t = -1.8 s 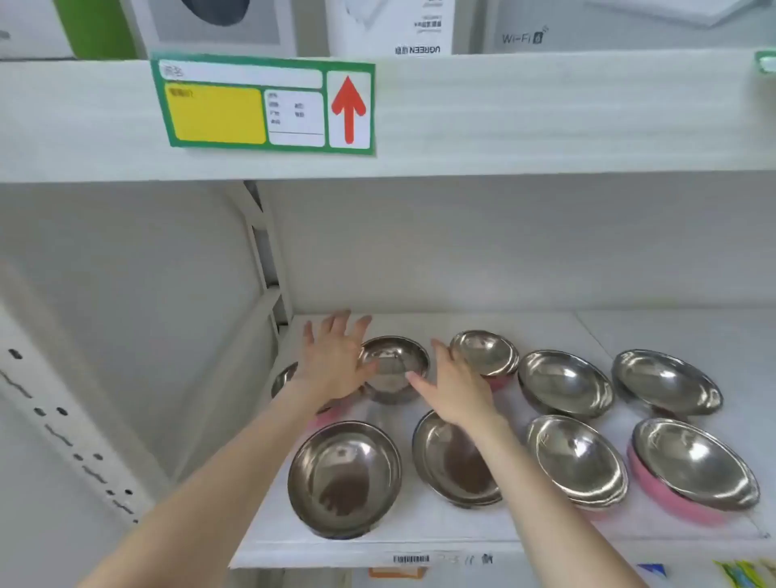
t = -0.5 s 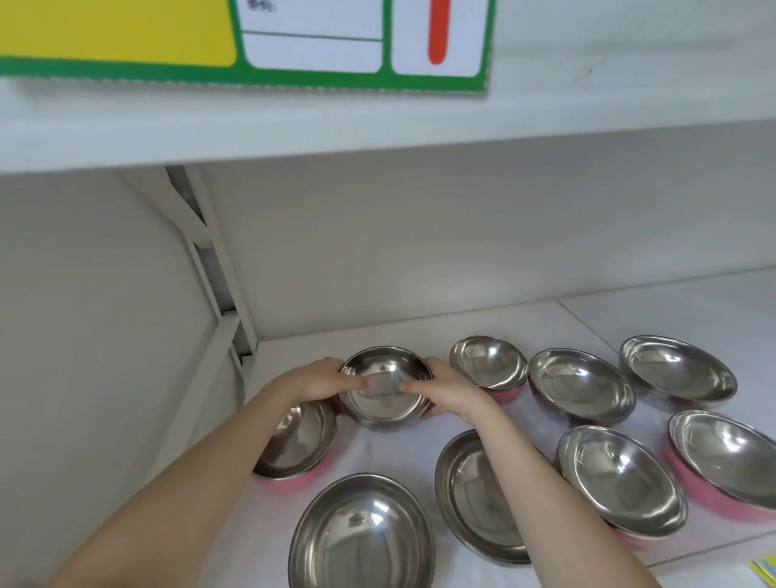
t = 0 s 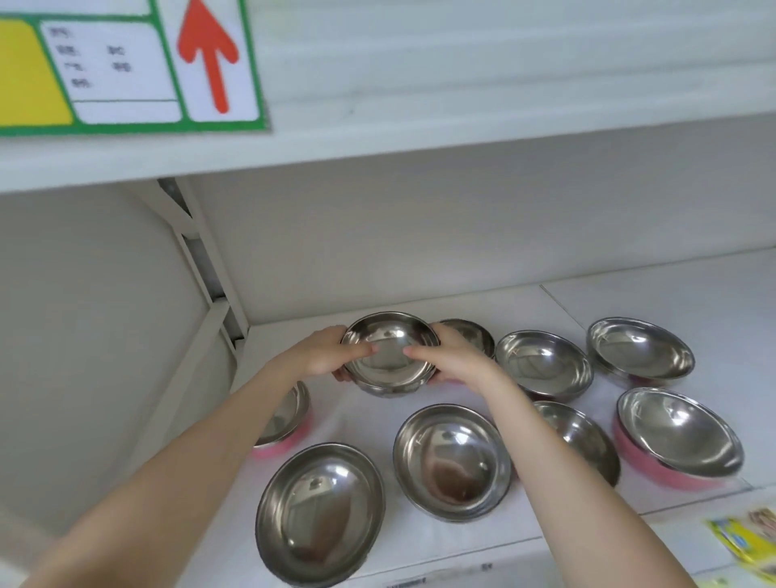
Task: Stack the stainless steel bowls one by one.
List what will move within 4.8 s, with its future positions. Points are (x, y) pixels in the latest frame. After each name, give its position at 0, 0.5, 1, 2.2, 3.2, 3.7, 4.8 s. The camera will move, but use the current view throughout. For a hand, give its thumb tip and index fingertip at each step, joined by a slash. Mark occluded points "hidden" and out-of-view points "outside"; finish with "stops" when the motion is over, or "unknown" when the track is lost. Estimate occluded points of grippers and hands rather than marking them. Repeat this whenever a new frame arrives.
stainless steel bowl: (389, 353) (480, 353) (623, 328) (643, 346) (651, 350) stops
left hand: (378, 346)/(366, 355) (472, 343)/(442, 359) (626, 315)/(573, 327) (637, 343)/(590, 356) (654, 372)/(611, 328) (522, 460)/(480, 393) (293, 534)/(271, 497)
right hand: (404, 349)/(412, 335) (496, 346)/(495, 332) (638, 312)/(627, 309) (656, 335)/(666, 344) (721, 336)/(717, 285) (629, 413)/(634, 341) (349, 543)/(395, 525)

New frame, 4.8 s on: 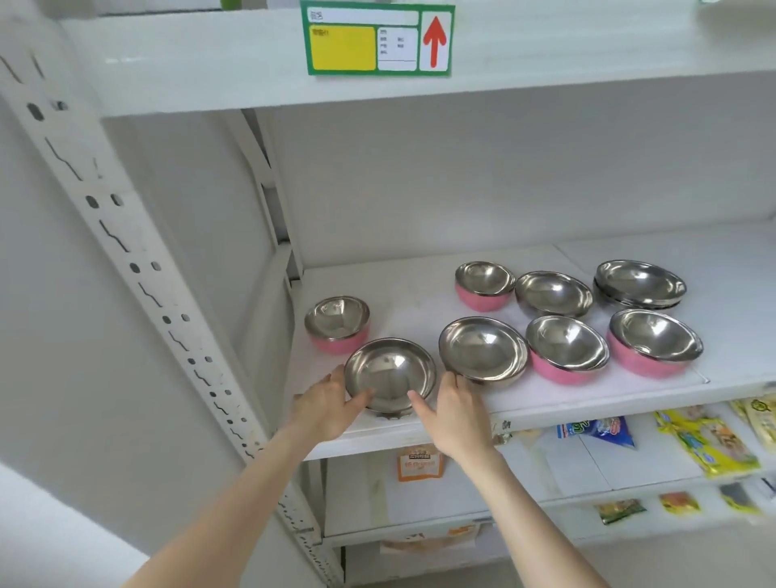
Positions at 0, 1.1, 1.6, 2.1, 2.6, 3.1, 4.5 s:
stainless steel bowl: (390, 376) (407, 375) (477, 351) (593, 322) (674, 273) (658, 254) (645, 273)
left hand: (371, 387)/(347, 371) (397, 390)/(369, 347) (468, 363)/(436, 327) (602, 333)/(538, 301) (688, 275)/(622, 261) (667, 256)/(614, 243) (645, 299)/(602, 277)
right hand: (412, 390)/(441, 387) (436, 383)/(448, 362) (507, 355)/(507, 342) (626, 319)/(623, 315) (706, 272)/(698, 274) (685, 253)/(678, 259) (702, 279)/(701, 247)

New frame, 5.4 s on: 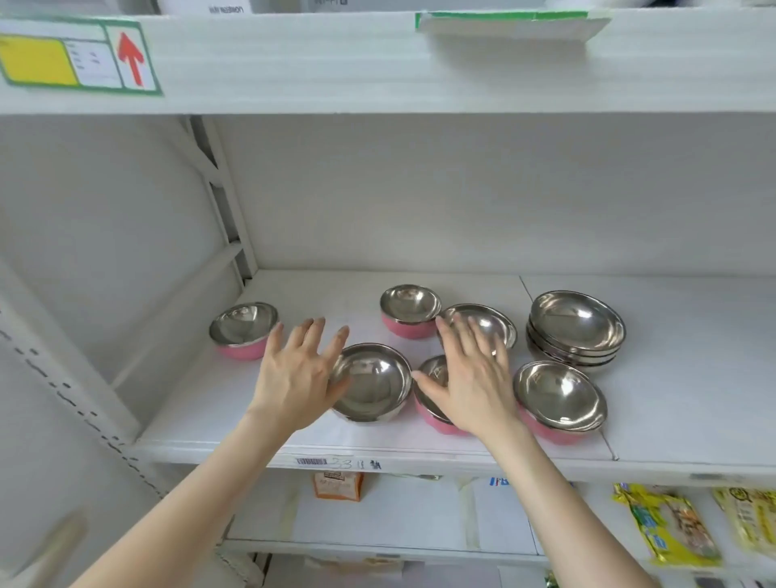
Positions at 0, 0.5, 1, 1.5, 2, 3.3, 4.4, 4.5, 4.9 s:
stainless steel bowl: (370, 382) (370, 382) (359, 378) (341, 360) (395, 335) (590, 302) (591, 311) stops
left hand: (348, 375)/(333, 336) (338, 383)/(322, 364) (346, 386)/(340, 377) (327, 360)/(325, 355) (376, 330)/(373, 329) (570, 288)/(554, 308) (560, 309)/(518, 278) (549, 309)/(511, 273) (478, 295)/(448, 255)
right hand: (416, 370)/(444, 323) (381, 365)/(407, 355) (377, 370)/(398, 364) (363, 352)/(375, 348) (417, 322)/(426, 308) (606, 292)/(598, 295) (600, 309)/(610, 261) (592, 307)/(605, 252) (527, 288)/(547, 235)

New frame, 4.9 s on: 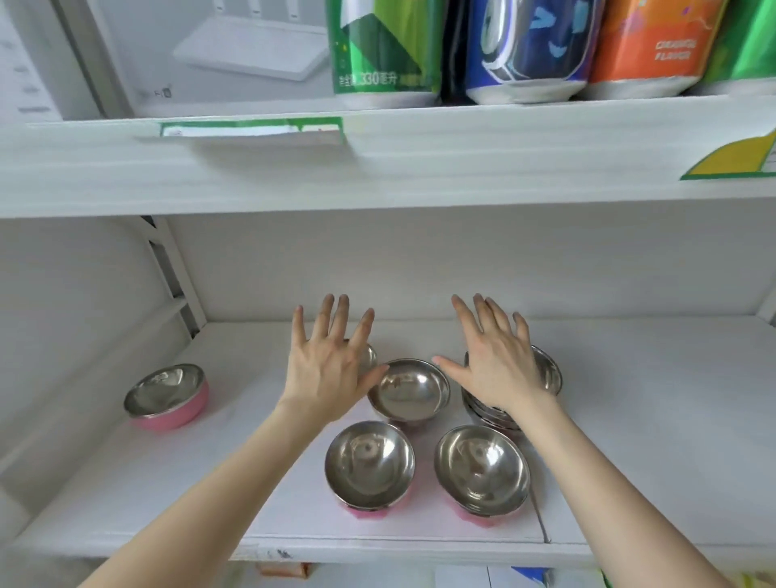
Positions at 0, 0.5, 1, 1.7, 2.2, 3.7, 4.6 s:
stainless steel bowl: (409, 392) (409, 392) (408, 393) (396, 369) (411, 348) (503, 366) (511, 358)
left hand: (383, 362)/(359, 317) (378, 384)/(358, 395) (400, 392)/(397, 393) (383, 369)/(377, 379) (391, 345)/(385, 344) (490, 360)/(466, 383) (440, 422)/(408, 373)
right hand: (434, 354)/(460, 294) (407, 370)/(422, 333) (420, 386)/(433, 372) (408, 361)/(414, 341) (429, 334)/(436, 327) (533, 353)/(544, 370) (505, 418)/(525, 358)

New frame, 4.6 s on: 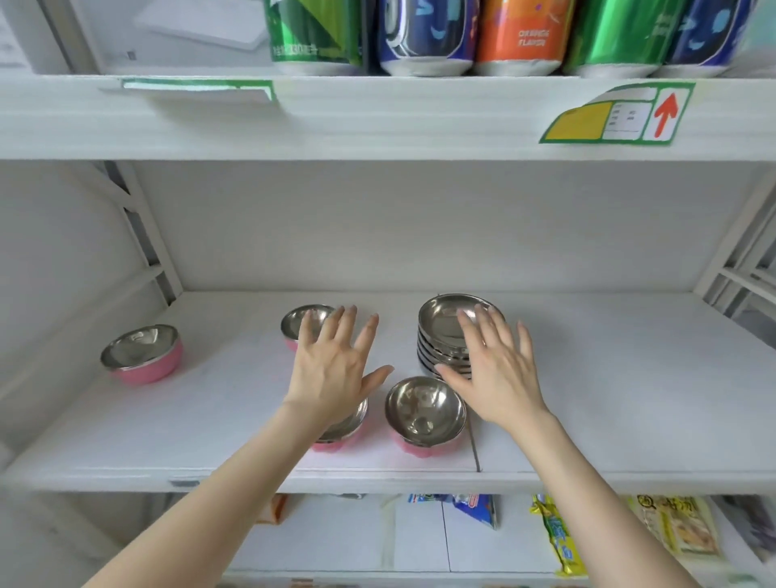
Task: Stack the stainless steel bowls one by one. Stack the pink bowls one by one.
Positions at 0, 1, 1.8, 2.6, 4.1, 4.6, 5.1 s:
pink bowl with steel lining: (142, 353) (142, 353) (142, 353) (135, 363) (341, 368) (423, 390) (426, 406)
left hand: (385, 366)/(362, 326) (181, 362)/(176, 325) (120, 331)/(118, 339) (120, 353)/(119, 353) (324, 356)/(323, 351) (414, 377)/(397, 376) (416, 396)/(399, 402)
right hand: (441, 362)/(464, 313) (232, 353)/(273, 310) (159, 331)/(200, 323) (147, 351)/(163, 349) (356, 349)/(366, 351) (439, 375)/(437, 368) (440, 394)/(441, 381)

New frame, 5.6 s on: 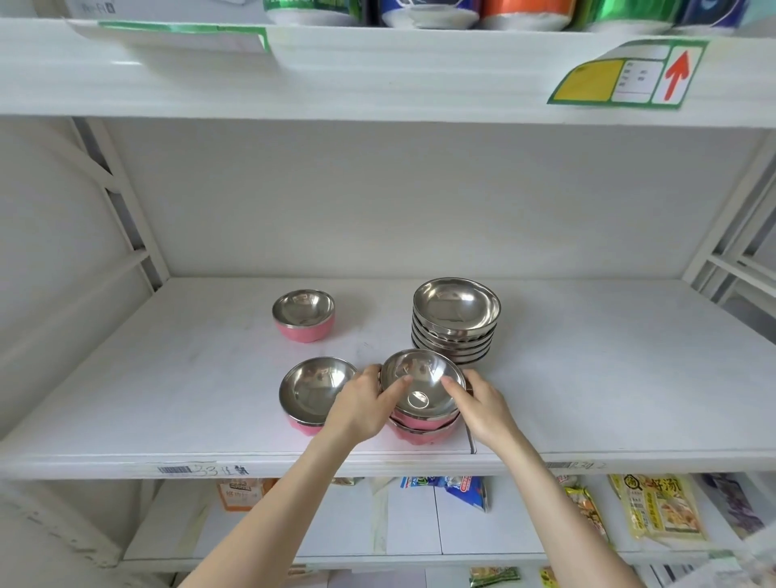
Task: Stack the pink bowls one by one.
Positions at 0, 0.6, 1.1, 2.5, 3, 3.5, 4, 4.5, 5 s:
pink bowl with steel lining: (303, 314) (303, 314) (303, 314) (297, 315) (274, 303) (347, 313) (416, 354) (425, 372) (426, 373)
left hand: (412, 372)/(391, 382) (325, 376)/(306, 350) (224, 354)/(215, 306) (289, 311)/(282, 312) (260, 300)/(255, 300) (334, 306)/(321, 313) (406, 347)/(384, 355) (416, 367)/(381, 379) (406, 370)/(367, 341)
right hand: (443, 375)/(446, 371) (402, 380)/(438, 336) (277, 351)/(320, 303) (306, 307)/(312, 311) (286, 294)/(301, 298) (360, 299)/(381, 299) (429, 343)/(434, 344) (437, 368)/(452, 369) (444, 371)/(475, 336)

